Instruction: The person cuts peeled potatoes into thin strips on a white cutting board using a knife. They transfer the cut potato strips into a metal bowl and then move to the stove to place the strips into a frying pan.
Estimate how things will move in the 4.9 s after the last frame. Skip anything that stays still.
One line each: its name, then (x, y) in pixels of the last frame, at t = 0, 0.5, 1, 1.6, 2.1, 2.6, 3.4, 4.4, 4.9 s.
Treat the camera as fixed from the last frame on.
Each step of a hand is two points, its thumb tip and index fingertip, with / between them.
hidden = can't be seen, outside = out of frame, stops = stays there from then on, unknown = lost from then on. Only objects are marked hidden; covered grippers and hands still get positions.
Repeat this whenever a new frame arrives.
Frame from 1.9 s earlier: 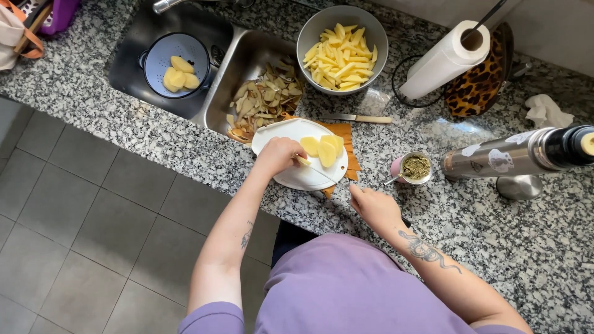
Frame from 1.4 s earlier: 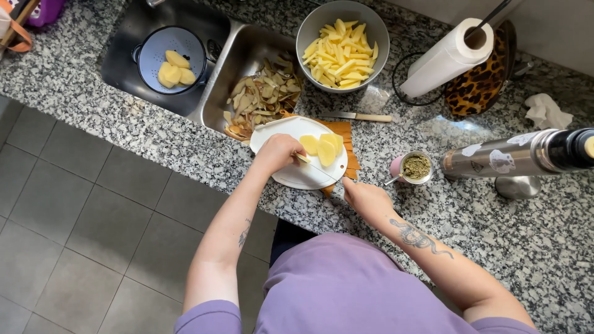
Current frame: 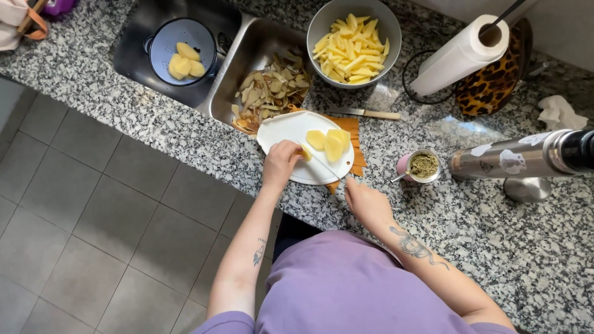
large black-handled knife: (342, 180) (331, 176) (332, 177) (324, 173) (317, 167) (314, 171) (329, 136) (355, 147) (381, 153)
left hand: (302, 156)/(301, 151) (300, 157)/(299, 152) (297, 157)/(296, 151) (293, 155)/(294, 153) (294, 156)/(294, 154) (297, 157)/(295, 154) (309, 162)/(305, 148) (305, 152)/(298, 146) (332, 69)/(346, 38)
right hand: (347, 188)/(352, 196) (336, 185)/(338, 187) (338, 187)/(343, 190) (329, 185)/(335, 186) (326, 177)/(329, 183) (321, 177)/(326, 184) (340, 175)/(342, 151) (363, 164)/(353, 159) (388, 188)/(379, 176)

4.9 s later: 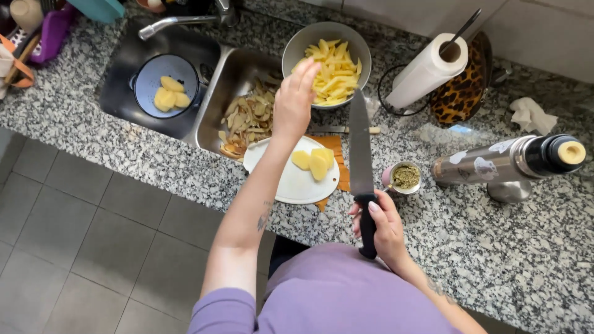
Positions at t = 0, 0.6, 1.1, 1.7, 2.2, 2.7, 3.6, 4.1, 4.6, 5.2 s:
large black-handled knife: (362, 172) (373, 173) (326, 193) (317, 199) (320, 198) (314, 199) (338, 190) (364, 197) (349, 197) (338, 195)
stack of potato slices: (321, 162) (319, 166) (284, 176) (286, 175) (285, 176) (289, 173) (286, 173) (285, 172) (302, 163) (302, 165)
left hand: (309, 94)/(317, 65) (313, 176)/(322, 163) (281, 196)/(280, 169) (285, 180)/(280, 168) (294, 184)/(278, 174) (284, 177)/(279, 171) (306, 175)/(296, 152) (330, 144)/(326, 126) (308, 165)/(290, 153) (306, 177)/(301, 157)
right hand: (371, 205)/(363, 194) (383, 212)/(375, 192) (340, 217)/(337, 203) (334, 219)/(331, 208) (333, 217)/(329, 206) (321, 210)/(324, 212) (349, 210)/(349, 203) (373, 221)/(374, 215) (361, 218)/(361, 213) (348, 212)/(350, 214)

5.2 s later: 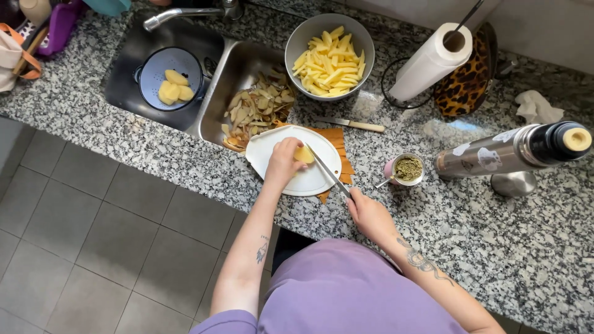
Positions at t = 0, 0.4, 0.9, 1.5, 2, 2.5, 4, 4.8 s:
large black-handled knife: (339, 185) (331, 179) (324, 172) (325, 173) (326, 176) (321, 173) (319, 176) (313, 188)
stack of potato slices: (303, 156) (303, 155) (303, 153) (303, 156) (302, 158) (302, 160) (301, 168) (293, 170)
left hand: (307, 167)/(302, 147) (303, 157)/(300, 149) (305, 157)/(300, 149) (301, 157)/(297, 148) (299, 157)/(295, 150) (301, 159)/(297, 153) (298, 162)/(297, 157) (289, 178)/(286, 165)
right hand: (349, 201)/(350, 203) (338, 192)/(342, 194) (328, 187)/(332, 189) (332, 186)/(335, 181) (332, 188)/(337, 192) (326, 187)/(333, 188) (326, 190)/(331, 192) (320, 199)/(326, 205)

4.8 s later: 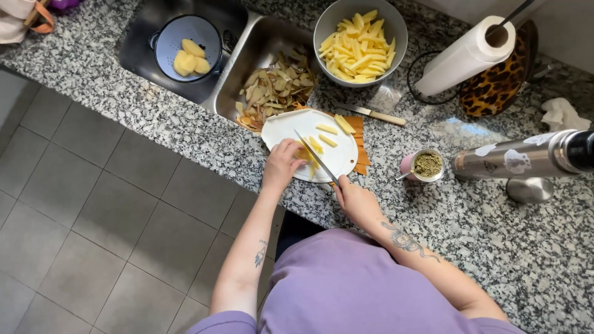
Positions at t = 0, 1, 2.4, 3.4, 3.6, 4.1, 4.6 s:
large black-handled knife: (329, 174) (323, 174) (319, 180) (310, 169) (308, 173) (306, 169) (328, 172)
stack of potato slices: (307, 155) (306, 153) (312, 152) (312, 150) (314, 150) (315, 148) (317, 141)
left hand: (304, 162)/(302, 149) (304, 174)/(300, 170) (299, 157)/(297, 152) (295, 155)/(296, 153) (291, 153)/(292, 151) (292, 157)/(293, 154) (320, 168)/(327, 164)
right hand: (336, 186)/(342, 192) (328, 189)/(332, 194) (321, 195)/(325, 197) (310, 181)/(317, 183) (311, 188)/(317, 190) (304, 182)/(313, 183) (334, 188)/(335, 171)

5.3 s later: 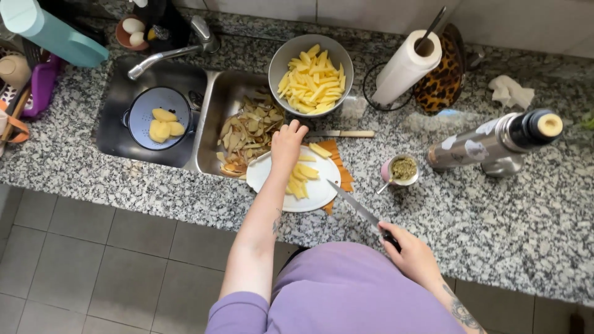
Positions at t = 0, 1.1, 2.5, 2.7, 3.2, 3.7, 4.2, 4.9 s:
large black-handled knife: (368, 215) (340, 212) (306, 101) (315, 100) (312, 115) (323, 116) (324, 179) (324, 180)
white cutting board: (294, 178) (298, 180) (256, 91) (243, 102) (241, 94) (267, 170) (298, 180) (309, 180)
left hand: (294, 140)/(303, 132) (261, 160)/(254, 160) (210, 45)/(212, 55) (184, 61)/(189, 69) (175, 62)/(181, 71) (237, 147)/(237, 151) (285, 162)/(289, 148) (284, 98)/(274, 93)
right hand: (384, 243)/(380, 224) (337, 240)/(343, 224) (307, 113)/(313, 104) (314, 114)/(321, 104) (316, 134)/(317, 118) (328, 149)/(325, 130) (328, 202)/(323, 189) (328, 204)/(327, 190)

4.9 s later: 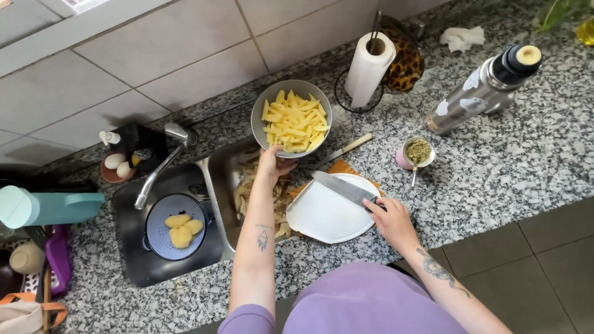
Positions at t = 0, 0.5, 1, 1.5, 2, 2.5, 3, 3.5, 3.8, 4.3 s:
large black-handled knife: (355, 194) (363, 201) (371, 208) stops
gray metal bowl: (291, 119) (306, 192) (456, 255) outside outside outside outside outside outside outside
left hand: (282, 145)/(268, 145) (284, 232)/(275, 210) (403, 273)/(402, 246) outside outside outside outside outside outside outside
right hand: (373, 214)/(365, 202) (353, 213)/(349, 202) (427, 271)/(417, 232) outside outside outside outside outside outside outside

